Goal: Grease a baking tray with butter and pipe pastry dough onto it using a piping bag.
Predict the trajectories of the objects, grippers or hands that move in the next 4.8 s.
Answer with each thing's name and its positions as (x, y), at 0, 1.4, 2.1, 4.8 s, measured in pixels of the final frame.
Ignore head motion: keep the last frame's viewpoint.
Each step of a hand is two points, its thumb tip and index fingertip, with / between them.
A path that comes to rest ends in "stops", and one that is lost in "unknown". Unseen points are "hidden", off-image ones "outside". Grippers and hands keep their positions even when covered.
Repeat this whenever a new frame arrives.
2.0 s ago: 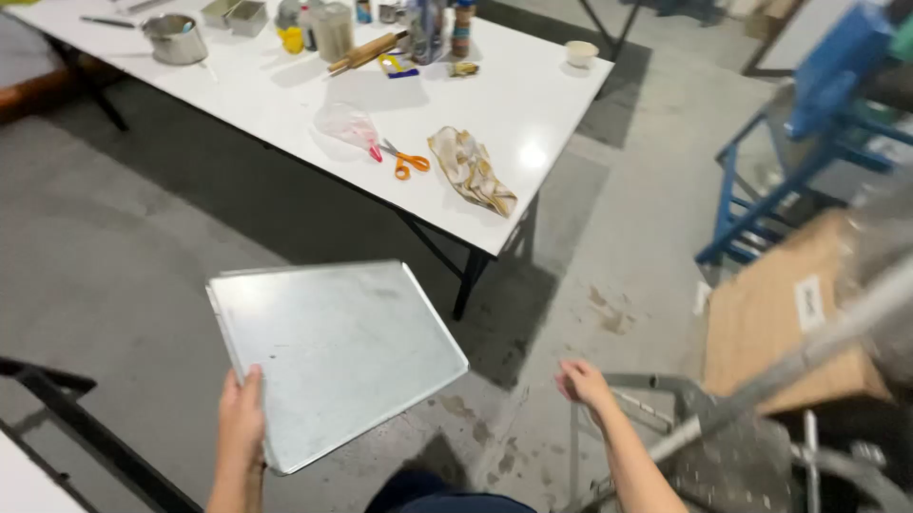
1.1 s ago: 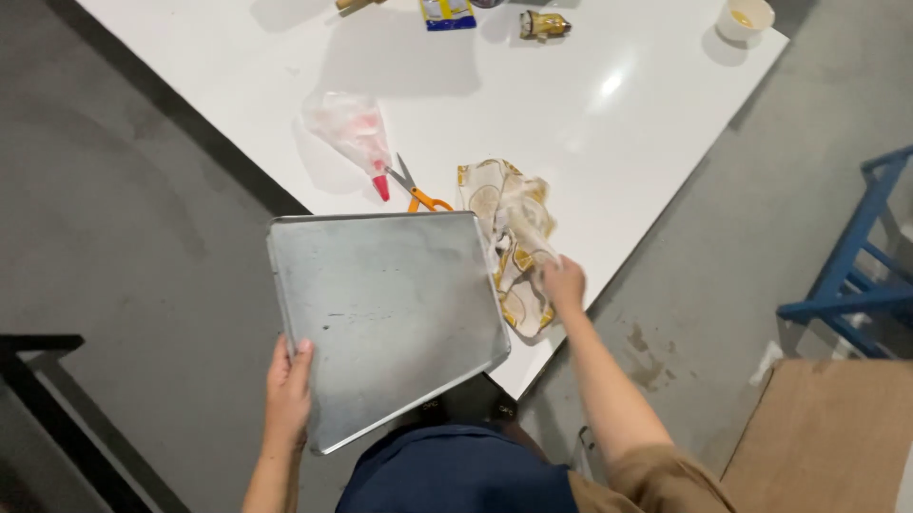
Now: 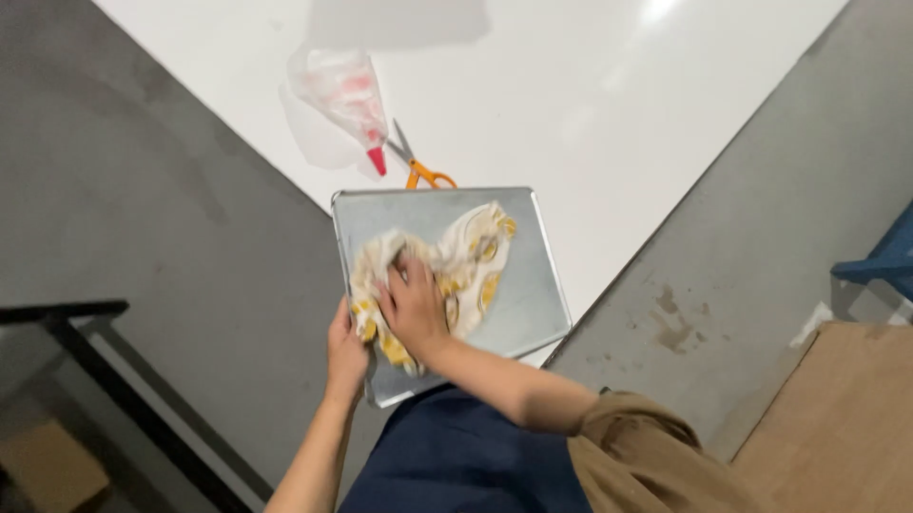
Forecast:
metal baking tray: (449, 288) (415, 195) (756, 90) outside
white and yellow patterned cloth: (431, 282) outside stops
left hand: (367, 308)/(369, 283) (295, 268)/(300, 243) (701, 60)/(691, 50) outside
right hand: (380, 288)/(386, 270) (640, 143)/(639, 130) (830, 187)/(810, 191) outside

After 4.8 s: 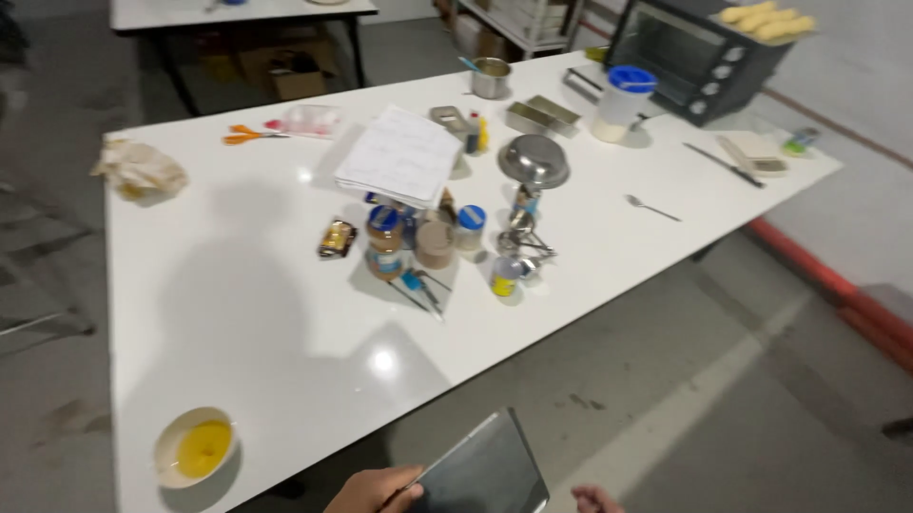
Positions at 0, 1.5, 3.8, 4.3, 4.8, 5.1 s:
metal baking tray: (478, 482) outside outside outside outside outside
left hand: (419, 491)/(421, 489) outside outside outside outside outside
right hand: (588, 494)/(581, 493) (30, 199)/(8, 161) outside outside (365, 5)/(374, 8) (353, 10)/(360, 18)

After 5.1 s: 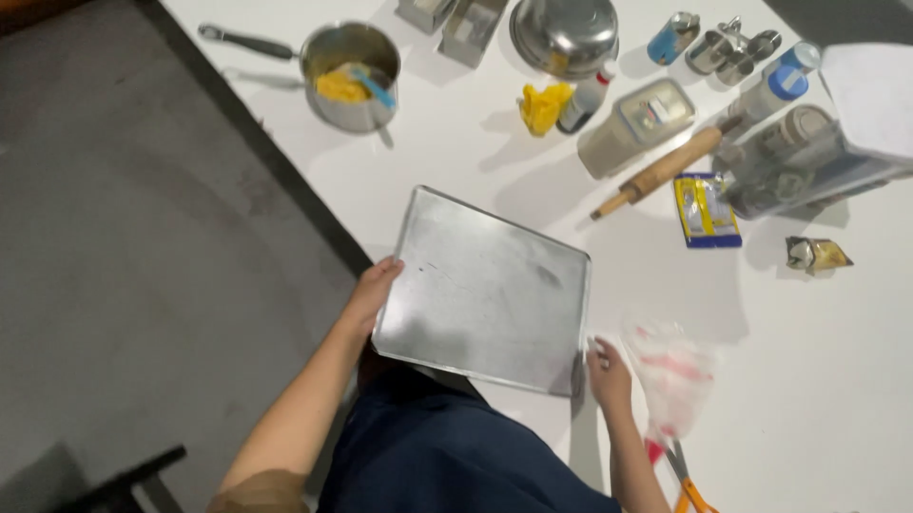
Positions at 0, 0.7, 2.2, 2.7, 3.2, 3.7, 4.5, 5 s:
metal baking tray: (485, 292) (504, 257) (502, 267) stops
yellow plastic butter bag: (544, 107) (544, 107) (545, 246) (509, 247) (489, 243) (496, 254) (535, 250) (543, 265)
left hand: (401, 263)/(410, 261) (426, 214)/(427, 208) (546, 229)/(565, 247) (517, 245)/(529, 245) (474, 264)/(483, 262) (463, 279)/(470, 272) (513, 252)/(514, 243) (426, 246)/(442, 197)
right hand: (589, 352)/(596, 340) (564, 244)/(572, 232) (628, 241)/(625, 239) (542, 273)/(528, 272) (524, 312)/(515, 301) (490, 257)/(504, 251) (526, 271)/(525, 267) (509, 274)/(514, 275)

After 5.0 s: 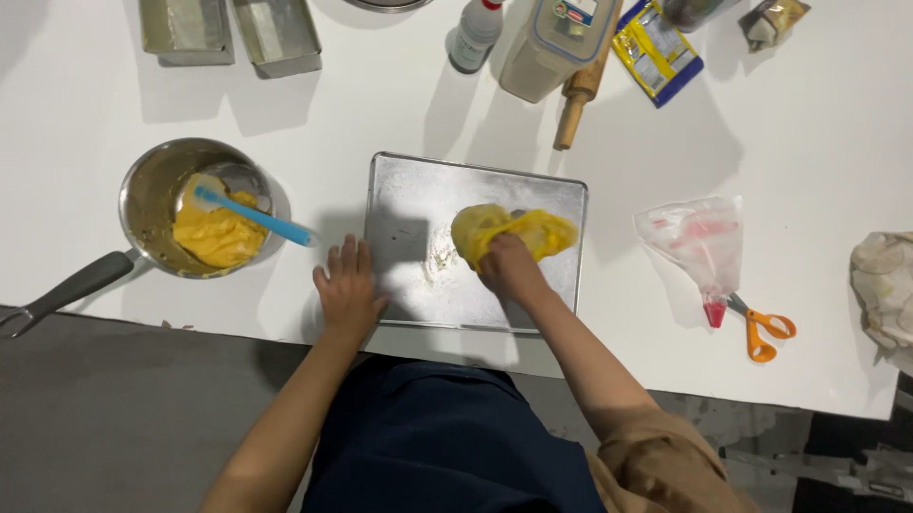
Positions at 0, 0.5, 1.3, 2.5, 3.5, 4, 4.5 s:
yellow plastic butter bag: (511, 235) (465, 210) (544, 217) (533, 198) (477, 202) (500, 204) (525, 288)
left hand: (388, 299)/(361, 243) (376, 314)/(363, 239) (357, 285)/(365, 238) (361, 285)/(364, 234) (364, 306)/(370, 236) (368, 316)/(369, 239) (368, 301)/(369, 235)
right hand: (482, 262)/(488, 258) (417, 228)/(427, 212) (508, 228)/(527, 205) (500, 214)/(526, 201) (463, 218)/(475, 209) (480, 241)/(487, 222) (511, 342)/(522, 311)

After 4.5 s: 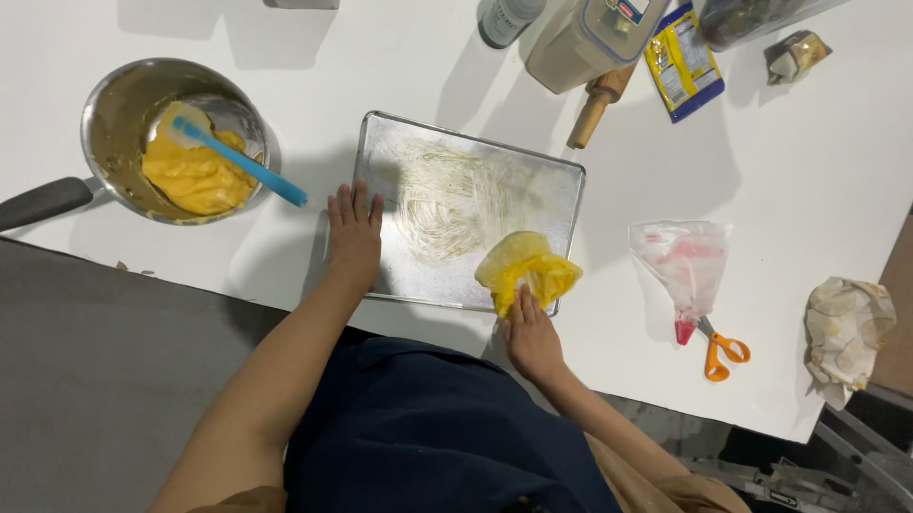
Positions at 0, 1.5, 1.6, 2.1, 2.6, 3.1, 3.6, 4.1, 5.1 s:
yellow plastic butter bag: (526, 271) (475, 272) (481, 264) (422, 175) (409, 214) (474, 284) (561, 258) (562, 177) (524, 185)
left hand: (364, 264)/(376, 194) (352, 260)/(343, 199) (358, 275)/(348, 210) (363, 279)/(361, 222) (358, 281)/(360, 223) (351, 269)/(377, 221) (355, 281)/(372, 214) (349, 296)/(363, 214) (344, 249)/(345, 203)
right hand: (506, 322)/(520, 293) (487, 321)/(462, 295) (490, 309)/(469, 284) (402, 185)/(390, 167) (388, 264)/(378, 238) (476, 334)/(463, 313) (538, 280)/(546, 260) (526, 178)/(531, 167) (515, 213)/(519, 182)

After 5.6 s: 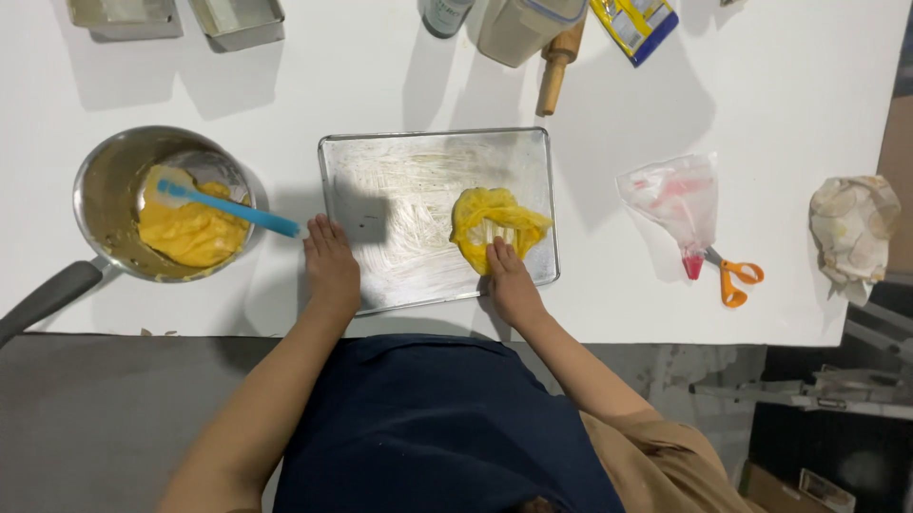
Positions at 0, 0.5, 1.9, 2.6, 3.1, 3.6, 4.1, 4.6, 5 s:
yellow plastic butter bag: (498, 227) (500, 226) (587, 196) (614, 80) stops
clear piping bag with red tip: (675, 204) (675, 204) (675, 204) (664, 174) (691, 206) (606, 279) (498, 397) (350, 386) (296, 435)
left hand: (343, 262)/(332, 219) (350, 282)/(334, 220) (371, 307)/(346, 224) (317, 267)/(308, 217) (536, 263)/(509, 232) (545, 256)/(551, 238) (484, 368)/(478, 317) (335, 376)/(311, 334) (256, 424)/(264, 439)
right hand: (497, 279)/(492, 245) (490, 282)/(492, 250) (619, 194)/(611, 178) (678, 179)/(671, 137) (673, 168)/(669, 166) (626, 300)/(613, 296) (509, 309)/(518, 272) (393, 297)/(397, 321) (329, 344)/(312, 369)

